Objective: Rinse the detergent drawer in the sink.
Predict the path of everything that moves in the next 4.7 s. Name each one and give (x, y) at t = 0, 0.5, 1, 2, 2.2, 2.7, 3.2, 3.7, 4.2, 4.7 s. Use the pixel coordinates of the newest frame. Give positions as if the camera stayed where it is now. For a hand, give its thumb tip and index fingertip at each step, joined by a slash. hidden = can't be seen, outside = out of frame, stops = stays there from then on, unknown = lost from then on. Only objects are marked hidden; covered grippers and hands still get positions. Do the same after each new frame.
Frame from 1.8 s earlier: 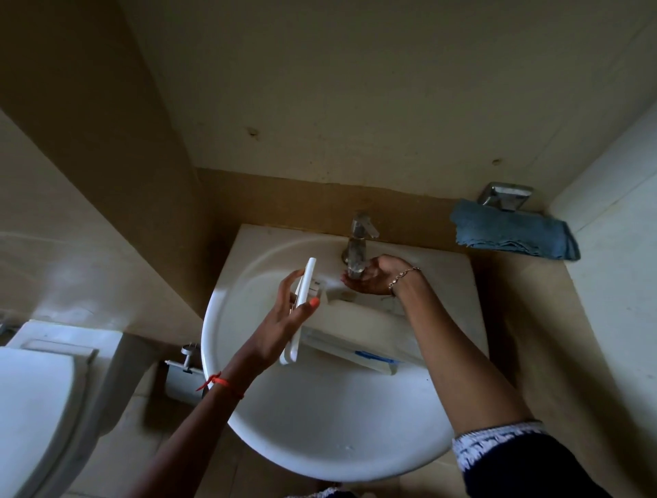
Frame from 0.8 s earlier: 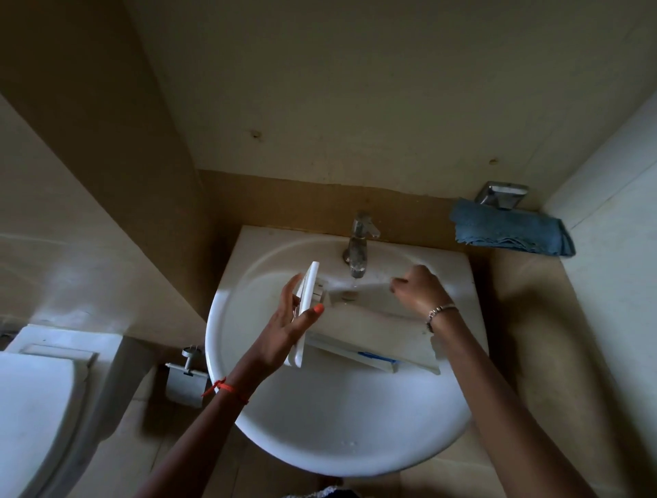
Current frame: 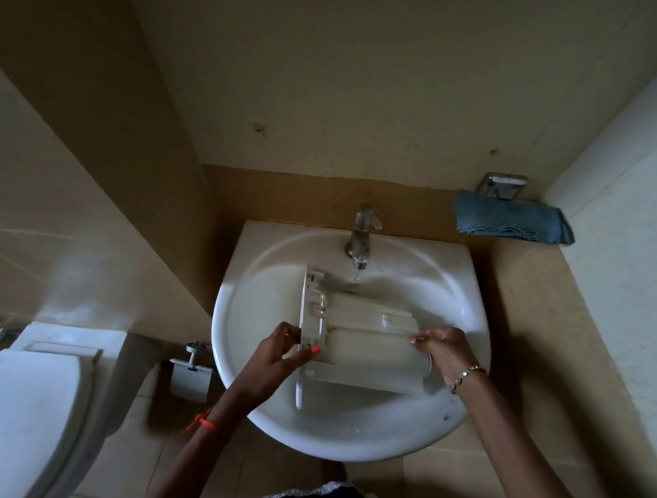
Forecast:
left hand: (317, 346)/(308, 339) (311, 311)/(311, 290) (310, 311)/(304, 286) (309, 312)/(305, 286) (310, 312)/(306, 287) (310, 312)/(307, 288) (312, 310)/(306, 286) (313, 308)/(315, 297) (306, 301)/(304, 291) (303, 302)/(317, 322)
right hand: (406, 346)/(414, 337) (377, 274)/(369, 287) (353, 278)/(357, 271) (362, 272)/(351, 268) (351, 274)/(355, 266) (405, 292)/(401, 307) (359, 275)/(349, 266) (388, 286)/(382, 298) (353, 273)/(350, 265) (322, 303)/(317, 319)

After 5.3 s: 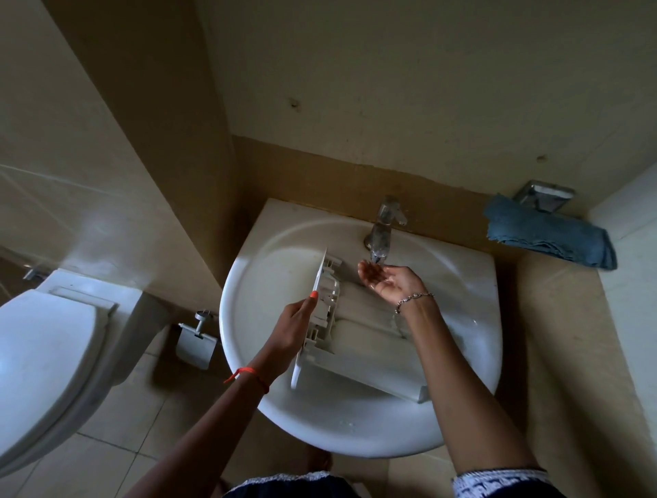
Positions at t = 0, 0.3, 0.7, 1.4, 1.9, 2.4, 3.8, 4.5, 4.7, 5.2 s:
white plastic detergent drawer: (361, 336) (362, 336) (362, 335) (360, 334) (359, 333) (360, 333) (336, 332) (320, 283) (335, 292) (348, 330)
left hand: (314, 290)/(322, 295) (314, 289)/(322, 293) (317, 289)/(325, 316) (317, 291)/(324, 307) (317, 291)/(330, 307) (310, 293)/(313, 303) (281, 295)/(305, 349) (257, 271)/(278, 255) (269, 254)/(286, 256) (300, 274)/(317, 279)
right hand: (381, 272)/(370, 265) (366, 274)/(372, 264) (360, 272)/(347, 282) (356, 270)/(350, 264) (368, 279)/(353, 278) (366, 269)/(367, 259) (322, 289)/(336, 287) (314, 323)/(319, 311) (305, 346)/(314, 316) (427, 264)/(425, 272)

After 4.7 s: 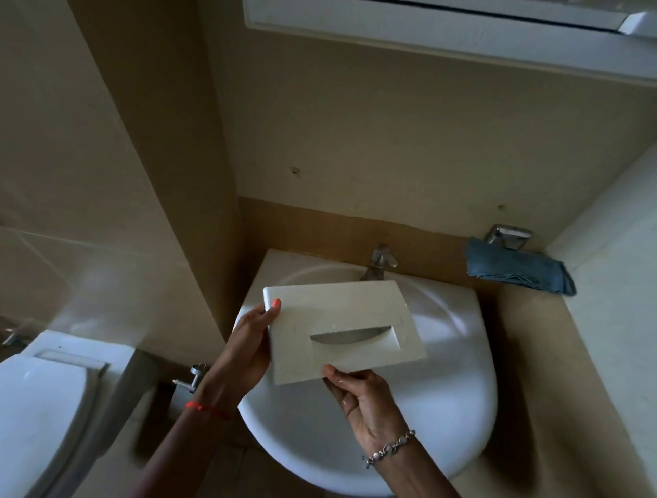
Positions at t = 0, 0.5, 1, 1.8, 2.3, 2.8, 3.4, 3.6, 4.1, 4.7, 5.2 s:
white plastic detergent drawer: (343, 331) (357, 366) (359, 364) (357, 349) (361, 340) (354, 360) (350, 375) (349, 377) (361, 369) (361, 377) (356, 385)
left hand: (282, 300)/(298, 301) (310, 316)/(324, 320) (321, 312)/(335, 317) (316, 302)/(330, 309) (313, 297)/(327, 302) (301, 315)/(315, 315) (299, 330)/(309, 326) (299, 329)/(309, 327) (307, 322)/(322, 322) (307, 330)/(322, 329) (305, 337)/(320, 335)
right hand: (320, 383)/(324, 355) (420, 300)/(419, 307) (370, 294)/(368, 291) (340, 294)/(335, 287) (367, 332)/(392, 307) (430, 314)/(422, 320) (363, 291)/(358, 298) (359, 298)/(365, 298) (385, 270)/(412, 285) (393, 292)/(389, 300) (362, 288)/(356, 296)

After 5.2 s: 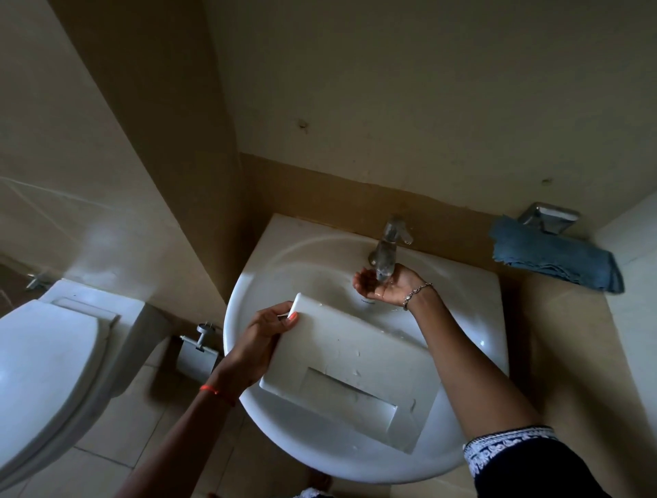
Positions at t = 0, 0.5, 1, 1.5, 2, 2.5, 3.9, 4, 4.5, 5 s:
white plastic detergent drawer: (352, 372) (356, 367) (360, 355) (360, 357) (360, 359) (358, 360) (355, 358) (356, 361) (361, 338) (377, 301)
left hand: (300, 316)/(318, 314) (305, 312)/(321, 310) (319, 304)/(327, 300) (307, 306)/(322, 304) (307, 310)/(322, 309) (312, 308)/(326, 306) (305, 307)/(322, 302) (308, 310)/(324, 303) (304, 279)/(316, 284) (329, 249)/(337, 244)
right hand: (370, 265)/(363, 272) (390, 293)/(396, 284) (427, 297)/(429, 325) (397, 277)/(380, 284) (401, 291)/(405, 278) (333, 258)/(324, 280) (418, 322)/(418, 335) (406, 367)/(418, 328) (412, 352)/(418, 333) (440, 310)/(452, 288)

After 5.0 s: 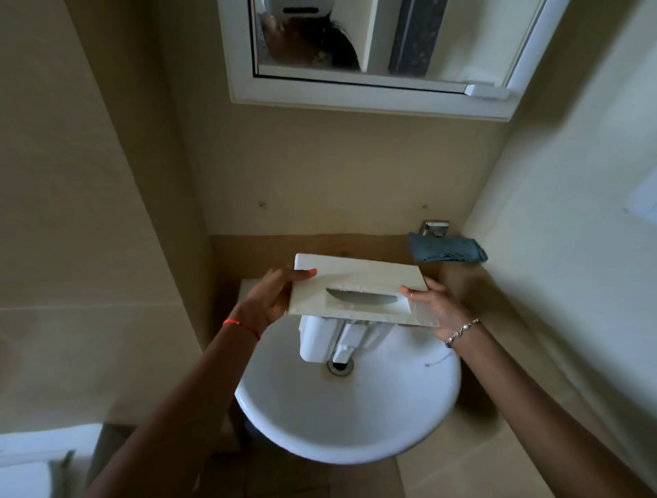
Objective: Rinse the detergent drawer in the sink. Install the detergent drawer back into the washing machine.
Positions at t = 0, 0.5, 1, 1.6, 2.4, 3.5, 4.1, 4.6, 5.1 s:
white plastic detergent drawer: (357, 303) (363, 279) (373, 295) (376, 291) (372, 322) (355, 290) hidden hidden hidden
left hand: (316, 277)/(319, 273) (332, 262)/(308, 237) (343, 267)/(319, 253) (345, 279)/(329, 259) (342, 296)/(322, 289) (307, 301)/(288, 278) unknown
right hand: (397, 294)/(398, 280) (405, 253)/(407, 246) (415, 265)/(415, 266) (425, 263)/(420, 266) (416, 284)/(415, 289) (392, 261)/(389, 249) outside unknown

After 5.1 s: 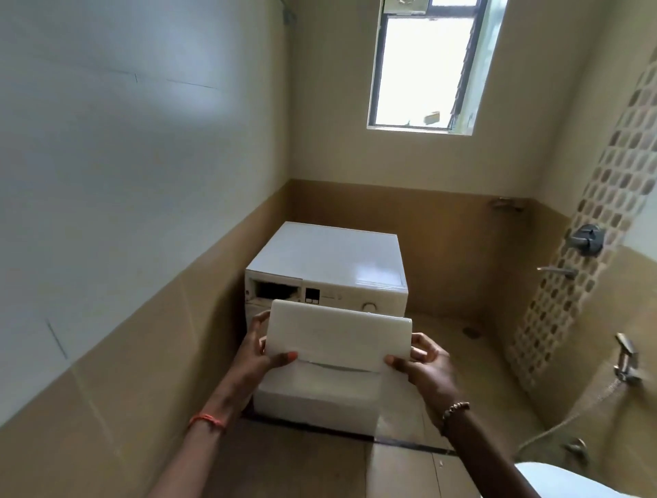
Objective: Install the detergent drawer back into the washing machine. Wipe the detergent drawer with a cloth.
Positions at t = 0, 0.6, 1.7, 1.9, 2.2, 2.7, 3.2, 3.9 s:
white plastic detergent drawer: (337, 351) (294, 244) (285, 231) (285, 232) (284, 232) (280, 224) (280, 224) hidden
left hand: (300, 358)/(279, 310) (272, 260)/(260, 238) (271, 250)/(262, 236) (271, 250)/(262, 235) (274, 249)/(263, 233) (274, 233)/(269, 217) (300, 239)/(304, 226) (457, 300)/(475, 292)
right hand: (383, 361)/(392, 341) (323, 258)/(330, 250) (306, 254)/(311, 248) (306, 255)/(310, 248) (305, 253)/(312, 248) (302, 237)/(312, 226) (313, 238)/(323, 229) (465, 302)/(484, 313)

